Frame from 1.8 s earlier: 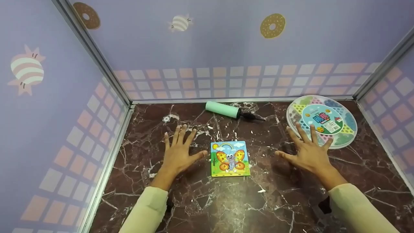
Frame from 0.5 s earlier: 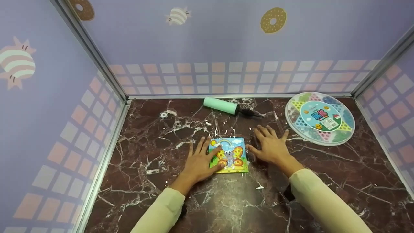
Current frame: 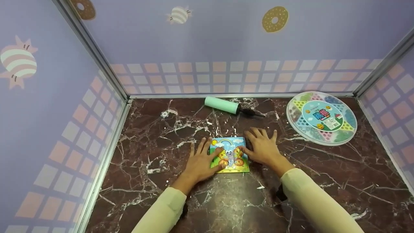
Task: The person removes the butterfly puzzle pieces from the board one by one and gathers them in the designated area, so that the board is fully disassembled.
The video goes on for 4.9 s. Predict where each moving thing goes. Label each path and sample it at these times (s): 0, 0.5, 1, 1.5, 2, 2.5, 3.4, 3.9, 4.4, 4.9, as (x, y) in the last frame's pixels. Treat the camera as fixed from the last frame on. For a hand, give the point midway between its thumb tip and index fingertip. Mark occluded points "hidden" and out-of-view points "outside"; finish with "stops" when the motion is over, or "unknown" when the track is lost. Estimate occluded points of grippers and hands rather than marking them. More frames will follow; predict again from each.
right hand: (240, 137) (229, 140) (223, 142) (217, 145) (215, 143) (212, 142) (212, 143) stops

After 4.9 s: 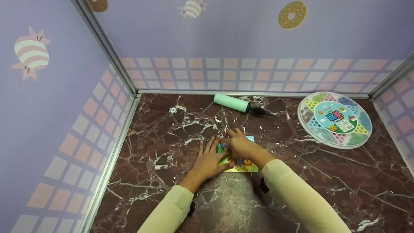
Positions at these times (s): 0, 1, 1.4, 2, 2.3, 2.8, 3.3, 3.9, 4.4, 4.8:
puzzle piece with yellow sun: (232, 140) (248, 139) (262, 140) (269, 139) stops
right hand: (219, 144) (243, 135) (258, 135) (266, 139) (267, 138) (263, 137) (245, 138) (233, 142) stops

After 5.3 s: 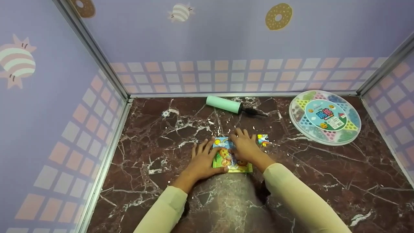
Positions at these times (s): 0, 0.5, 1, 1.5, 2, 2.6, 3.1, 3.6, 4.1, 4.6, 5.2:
puzzle piece with rainbow: (229, 142) (230, 142) (230, 142) (230, 143) (230, 143) (232, 142) (241, 142) (255, 142) (270, 140) (276, 140) (276, 140)
right hand: (226, 143) (226, 142) (225, 142) (224, 141) (224, 141) (227, 139) (236, 140) (251, 139) (264, 138) (272, 137) (272, 136)

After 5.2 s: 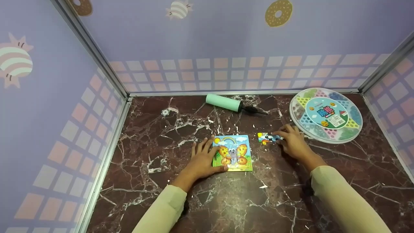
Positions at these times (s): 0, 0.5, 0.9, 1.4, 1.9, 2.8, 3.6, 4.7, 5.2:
right hand: (272, 135) (271, 135) (272, 135) (264, 134) (248, 136) (236, 140) stops

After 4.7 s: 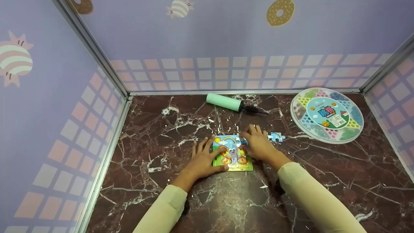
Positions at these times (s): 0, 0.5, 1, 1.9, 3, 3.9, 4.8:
puzzle piece with cloud and wing tip: (244, 141) (243, 141) (243, 140) (248, 143) (275, 139) (289, 136) (289, 136)
right hand: (236, 139) (236, 140) (235, 141) (242, 145) (268, 139) (285, 138) (286, 138)

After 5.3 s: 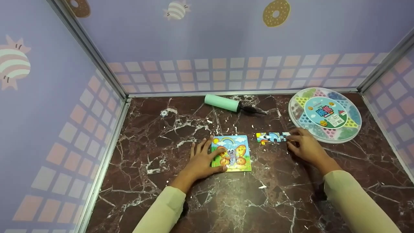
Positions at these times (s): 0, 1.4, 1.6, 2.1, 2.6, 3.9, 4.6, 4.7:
right hand: (284, 138) (273, 133) (263, 134) (238, 141) (220, 150) (215, 152) stops

